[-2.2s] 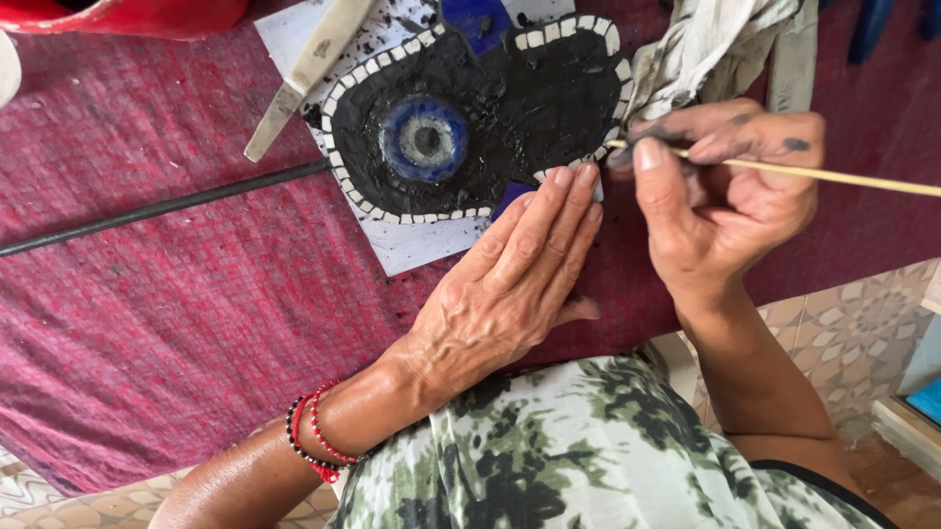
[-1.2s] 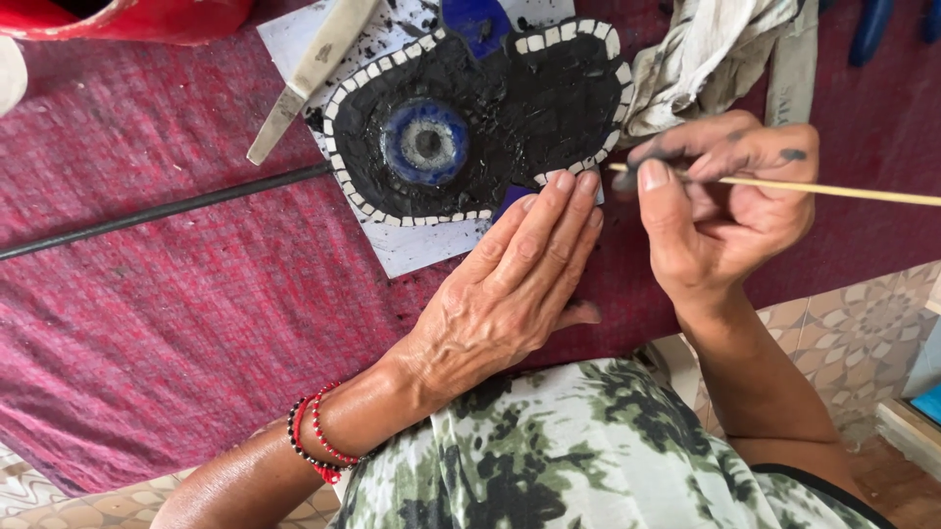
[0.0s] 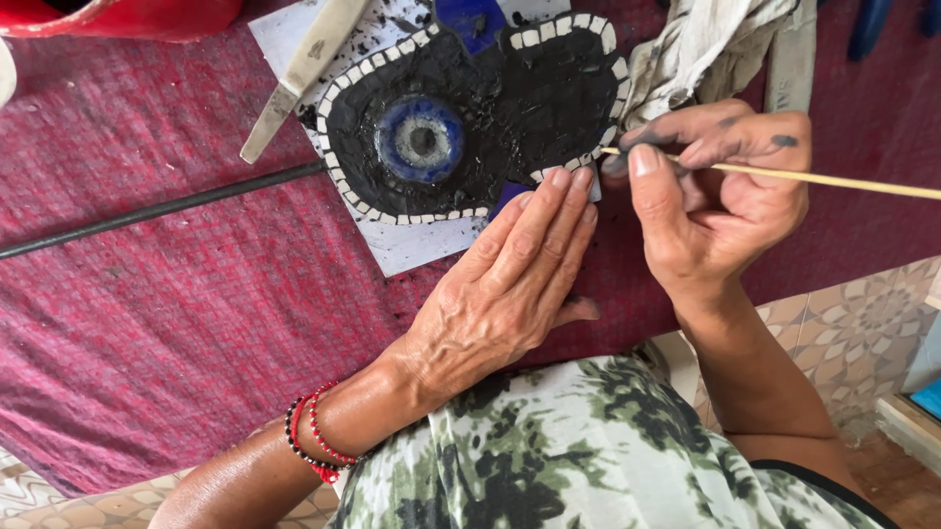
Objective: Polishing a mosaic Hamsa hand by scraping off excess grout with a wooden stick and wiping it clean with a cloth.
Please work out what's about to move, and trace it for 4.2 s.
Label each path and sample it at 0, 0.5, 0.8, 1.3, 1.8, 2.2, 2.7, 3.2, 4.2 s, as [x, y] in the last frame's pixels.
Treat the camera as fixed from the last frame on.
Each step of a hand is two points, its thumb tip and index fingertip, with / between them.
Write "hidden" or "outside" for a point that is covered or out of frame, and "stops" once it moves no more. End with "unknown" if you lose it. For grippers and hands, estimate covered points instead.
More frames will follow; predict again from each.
thin wooden stick: [775, 173] [773, 183] [773, 184] [774, 191] [760, 202] [756, 207] [761, 196] [757, 196] [722, 212]
left hand: [608, 305]/[593, 203] [611, 305]/[593, 202] [609, 305]/[591, 202] [611, 304]/[594, 202] [606, 305]/[590, 209] [604, 302]/[587, 210] [606, 306]/[586, 210] [607, 302]/[587, 209] [601, 329]/[568, 245]
right hand: [649, 137]/[698, 160] [644, 140]/[690, 167] [647, 143]/[687, 161] [651, 149]/[688, 160] [624, 156]/[674, 172] [624, 160]/[671, 175] [630, 147]/[672, 174] [621, 156]/[670, 172] [575, 177]/[634, 188]

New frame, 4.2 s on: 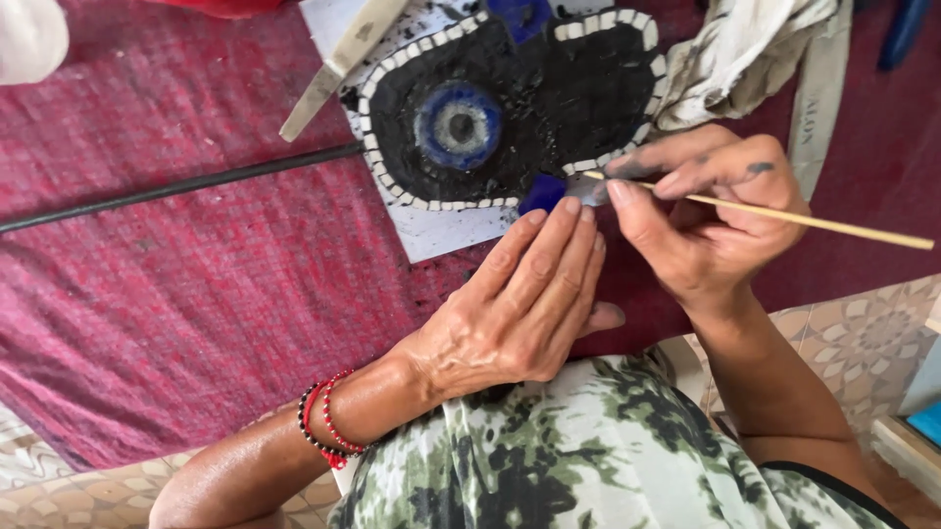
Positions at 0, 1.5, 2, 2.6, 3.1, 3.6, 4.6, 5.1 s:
thin wooden stick: [759, 210] [741, 207] [714, 222] [687, 241] [682, 247] [686, 246] [777, 244] [805, 249]
left hand: [630, 321]/[601, 238] [622, 320]/[579, 236] [620, 321]/[580, 254] [620, 314]/[574, 249] [618, 316]/[575, 248] [619, 316]/[577, 247] [622, 274]/[613, 188] [642, 272]/[642, 188]
right hand: [611, 171]/[671, 183] [602, 181]/[643, 197] [588, 179]/[631, 195] [577, 178]/[628, 209] [584, 173]/[613, 212] [580, 175]/[629, 212] [717, 157]/[788, 169] [733, 157]/[809, 172]

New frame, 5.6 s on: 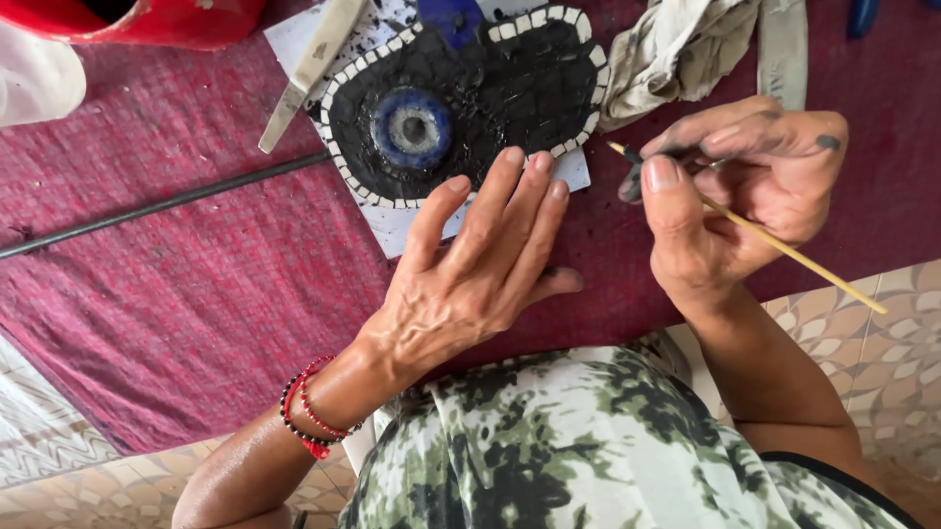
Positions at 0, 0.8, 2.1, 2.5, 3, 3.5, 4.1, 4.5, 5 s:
thin wooden stick: [747, 226] [685, 232] [643, 248] [644, 248] [644, 246] [641, 247] [629, 254] [643, 258] [608, 243]
left hand: [589, 278]/[559, 187] [556, 283]/[531, 202] [559, 282]/[525, 205] [558, 283]/[524, 206] [559, 282]/[522, 207] [560, 282]/[524, 208] [559, 282]/[525, 207] [549, 295]/[519, 226] [529, 322]/[485, 259]
right hand: [665, 144]/[731, 146] [593, 164]/[643, 193] [579, 166]/[626, 214] [586, 163]/[624, 214] [586, 164]/[626, 213] [579, 168]/[627, 214] [563, 179]/[607, 223] [581, 182]/[631, 230] [528, 193]/[575, 217]

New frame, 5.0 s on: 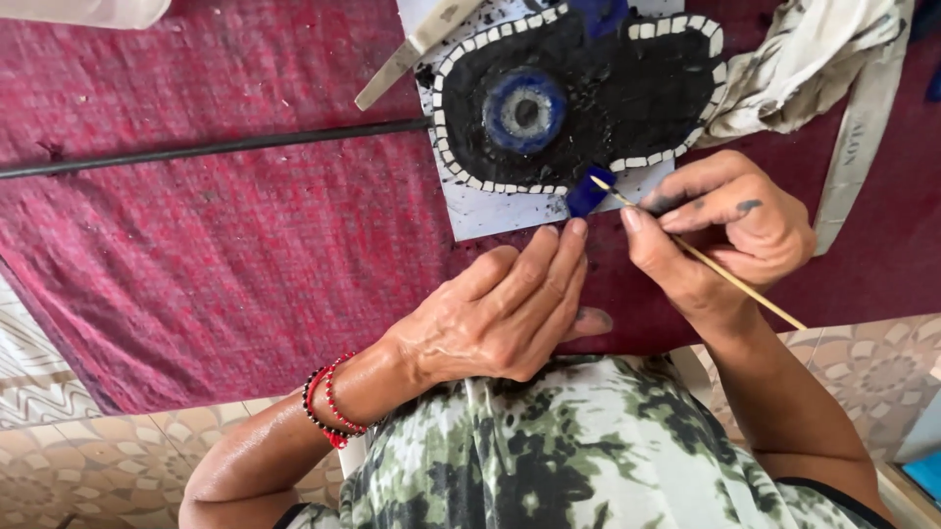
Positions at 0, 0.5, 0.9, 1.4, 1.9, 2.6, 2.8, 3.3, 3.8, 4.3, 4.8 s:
thin wooden stick: [698, 254] [667, 273] [625, 269] [640, 276] [635, 254] [587, 271] [583, 270] [613, 278] [606, 276] [600, 271] [639, 280]
left hand: [615, 321]/[582, 253] [601, 313]/[565, 238] [561, 292]/[509, 233] [558, 294]/[517, 233] [567, 294]/[504, 266] [537, 277]/[477, 286] [513, 270]/[485, 273] [522, 297]/[489, 290] [516, 288]/[488, 285] stops
right hand: [621, 193]/[666, 224] [592, 216]/[633, 247] [551, 202]/[583, 235] [582, 217]/[629, 251] [580, 218]/[616, 204] [534, 271]/[569, 258] [526, 265]/[570, 253] [561, 227]/[597, 251] [567, 239]/[594, 252] [549, 251]/[585, 248] [589, 292]/[622, 253]

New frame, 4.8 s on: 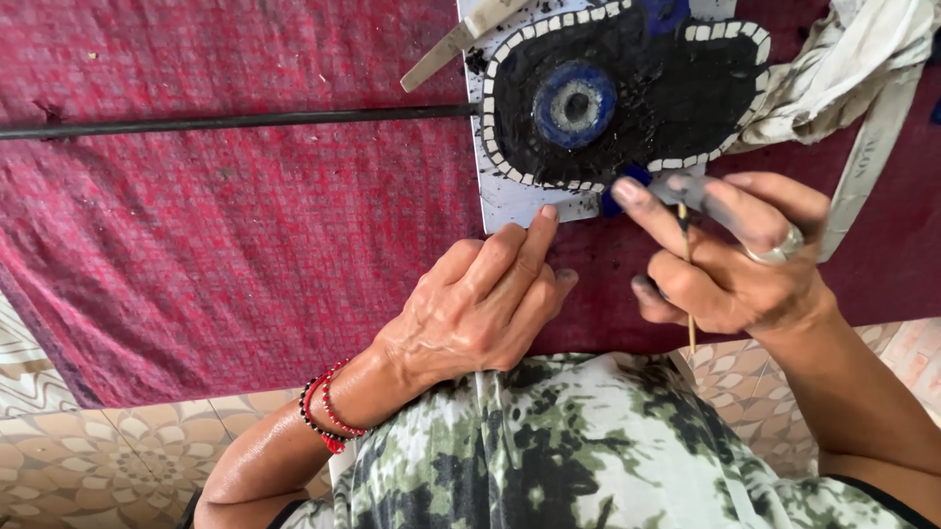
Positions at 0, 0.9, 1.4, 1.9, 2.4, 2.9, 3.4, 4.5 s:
thin wooden stick: [688, 278] [623, 270] [616, 264] [590, 231] [629, 253] [613, 237] [617, 222] [689, 151]
left hand: [573, 276]/[538, 277] [535, 286]/[520, 286] [530, 286]/[515, 287] [528, 284]/[517, 274] [550, 280]/[521, 282] [532, 282]/[515, 284] [527, 270]/[531, 231] [538, 226]/[497, 230]
right hand: [638, 287]/[668, 251] [566, 289]/[604, 246] [565, 271]/[599, 245] [546, 234]/[570, 209] [574, 256]/[611, 230] [555, 247]/[599, 206] [560, 247]/[592, 197] [632, 145]/[650, 121]

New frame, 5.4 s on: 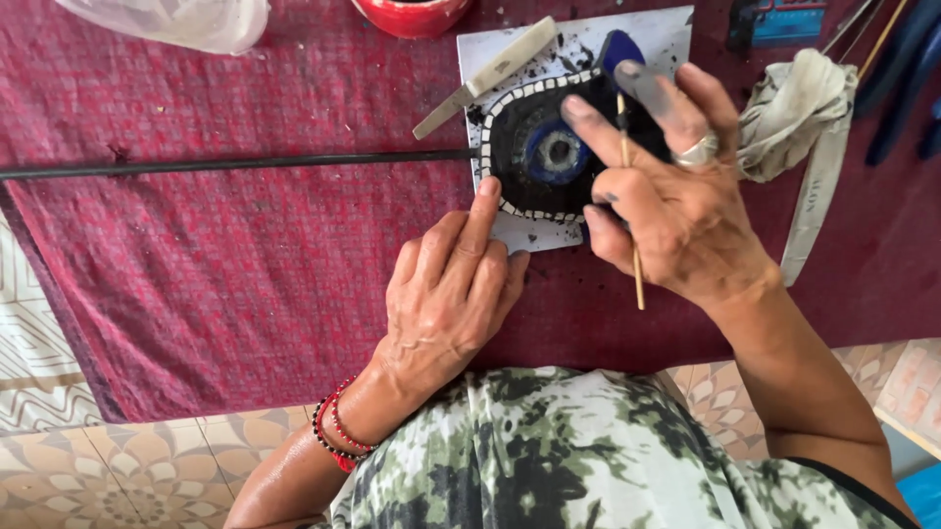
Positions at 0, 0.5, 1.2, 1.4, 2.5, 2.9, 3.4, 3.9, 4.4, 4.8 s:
thin wooden stick: [631, 201] [679, 194] [662, 222] [672, 268] [653, 262] [655, 276] [668, 272] [665, 277] [666, 280] [717, 263]
right hand: [579, 195]/[607, 191] [619, 196]/[647, 177] [612, 223]/[631, 204] [628, 258]/[640, 223] [607, 264]/[615, 243] [612, 266]/[629, 259] [625, 265]/[642, 256] [616, 284]/[642, 264] [626, 277]/[649, 270] [696, 239]/[756, 237]

